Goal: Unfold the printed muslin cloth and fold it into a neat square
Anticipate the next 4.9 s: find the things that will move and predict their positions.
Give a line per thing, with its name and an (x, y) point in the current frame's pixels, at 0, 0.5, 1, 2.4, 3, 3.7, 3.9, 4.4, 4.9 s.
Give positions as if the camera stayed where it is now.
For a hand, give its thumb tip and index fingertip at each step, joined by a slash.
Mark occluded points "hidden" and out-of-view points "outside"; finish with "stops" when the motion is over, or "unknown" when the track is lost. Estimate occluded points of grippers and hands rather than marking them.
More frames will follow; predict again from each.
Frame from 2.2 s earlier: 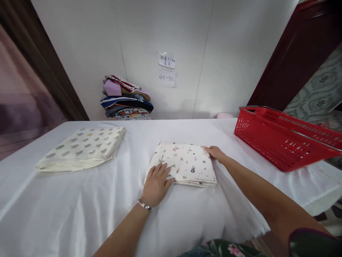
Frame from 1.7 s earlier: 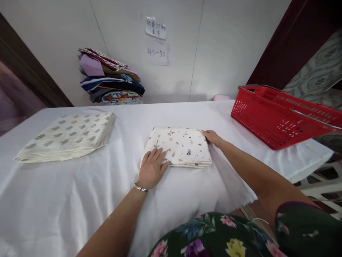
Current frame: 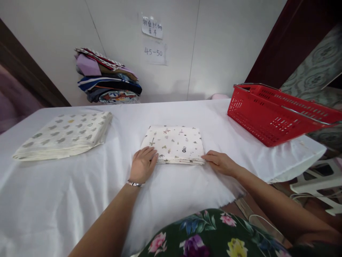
white muslin cloth with small colourful prints: (173, 144) (174, 144) (174, 145) (173, 145) (174, 148) (175, 150) (175, 151) (176, 151) (172, 153)
right hand: (209, 162)/(201, 159) (207, 162)/(201, 160) (207, 161)/(201, 161) (207, 164)/(199, 159) (203, 167)/(198, 159) (205, 164)/(203, 158) (206, 166)/(203, 161) (206, 165)/(200, 158) (147, 143)/(147, 132)

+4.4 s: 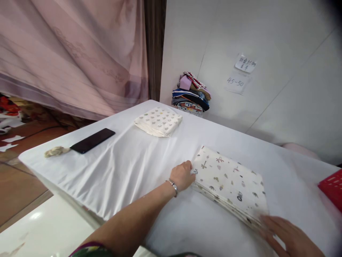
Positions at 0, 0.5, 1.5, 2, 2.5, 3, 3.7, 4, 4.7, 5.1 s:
white muslin cloth with small colourful prints: (229, 183) (226, 182) (226, 182) (226, 182) (226, 182) (225, 180) (218, 155) (215, 155) (220, 156) (224, 156)
left hand: (192, 175)/(191, 170) (192, 175)/(192, 170) (213, 174)/(207, 159) (228, 164)/(221, 152) unknown
right hand: (263, 231)/(256, 215) (202, 155)/(205, 146) (234, 168)/(238, 160) (236, 173)/(242, 165) (231, 167)/(235, 158) (244, 170)/(246, 163) (236, 148)/(238, 141) (233, 147)/(237, 142) (254, 175)/(255, 183) (253, 178)/(255, 182)

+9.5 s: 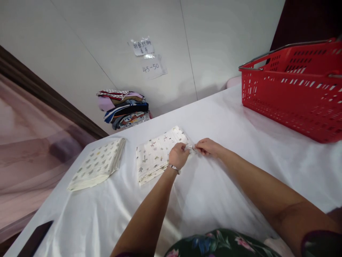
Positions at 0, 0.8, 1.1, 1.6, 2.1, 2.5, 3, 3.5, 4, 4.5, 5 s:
white muslin cloth with small colourful prints: (161, 151) (161, 153) (160, 154) (158, 156) (160, 159) (159, 160) (159, 159) (157, 158) (156, 156) (150, 157) (149, 158)
left hand: (187, 151)/(186, 148) (186, 152)/(188, 148) (187, 154)/(188, 150) (191, 156)/(191, 153) (150, 179)/(153, 173) (139, 188)/(137, 182) (140, 182)/(140, 179) (137, 184)/(139, 180) (176, 163)/(172, 152) (178, 163)/(174, 152) (181, 167)/(173, 153)
right hand: (194, 148)/(197, 150) (193, 151)/(196, 151) (192, 152)/(194, 153) (190, 151)/(193, 154) (191, 153)/(195, 155) (191, 153)/(194, 155) (191, 152)/(194, 155) (190, 153)/(193, 153) (189, 151)/(194, 152) (175, 156)/(175, 157) (168, 146)/(173, 135)

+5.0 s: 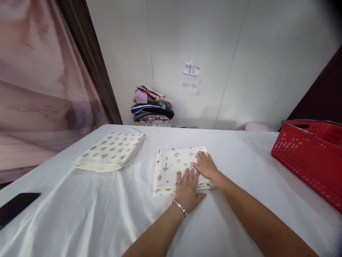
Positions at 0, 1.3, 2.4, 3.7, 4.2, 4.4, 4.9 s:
white muslin cloth with small colourful prints: (183, 168) (183, 168) (183, 172) (182, 175) (192, 176) (196, 199) (191, 204)
left hand: (207, 194)/(199, 174) (174, 161)/(167, 154) (161, 164)/(152, 160) (156, 184)/(165, 176) (152, 166)/(161, 147) (148, 157)/(152, 134) (163, 171)/(166, 168)
right hand: (192, 163)/(197, 154) (197, 157)/(200, 150) (210, 176)/(211, 166) (214, 190)/(200, 181) (229, 169)/(215, 157) (242, 156)/(230, 140) (212, 167)/(206, 162)

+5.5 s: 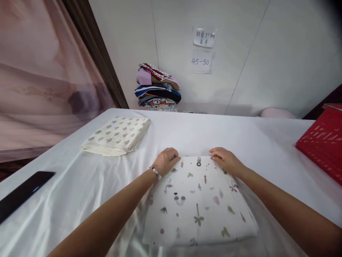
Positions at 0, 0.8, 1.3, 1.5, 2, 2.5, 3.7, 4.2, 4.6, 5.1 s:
white muslin cloth with small colourful prints: (198, 198) (195, 198) (195, 198) (195, 198) (193, 196) (192, 194) (183, 164) (185, 167) stops
left hand: (179, 157)/(178, 159) (191, 171)/(191, 159) (190, 169)/(186, 157) (183, 164)/(182, 156) (178, 162)/(175, 160) (177, 168)/(181, 156) (166, 178)/(174, 171) (172, 191)/(176, 179) (179, 185)/(180, 179) (179, 183)/(179, 180)
right hand: (213, 156)/(212, 160) (206, 161)/(200, 155) (196, 173)/(193, 159) (200, 169)/(197, 155) (203, 162)/(199, 158) (207, 169)/(203, 160) (217, 176)/(205, 170) (217, 189)/(206, 180) (211, 185)/(204, 180) (210, 183)/(204, 180)

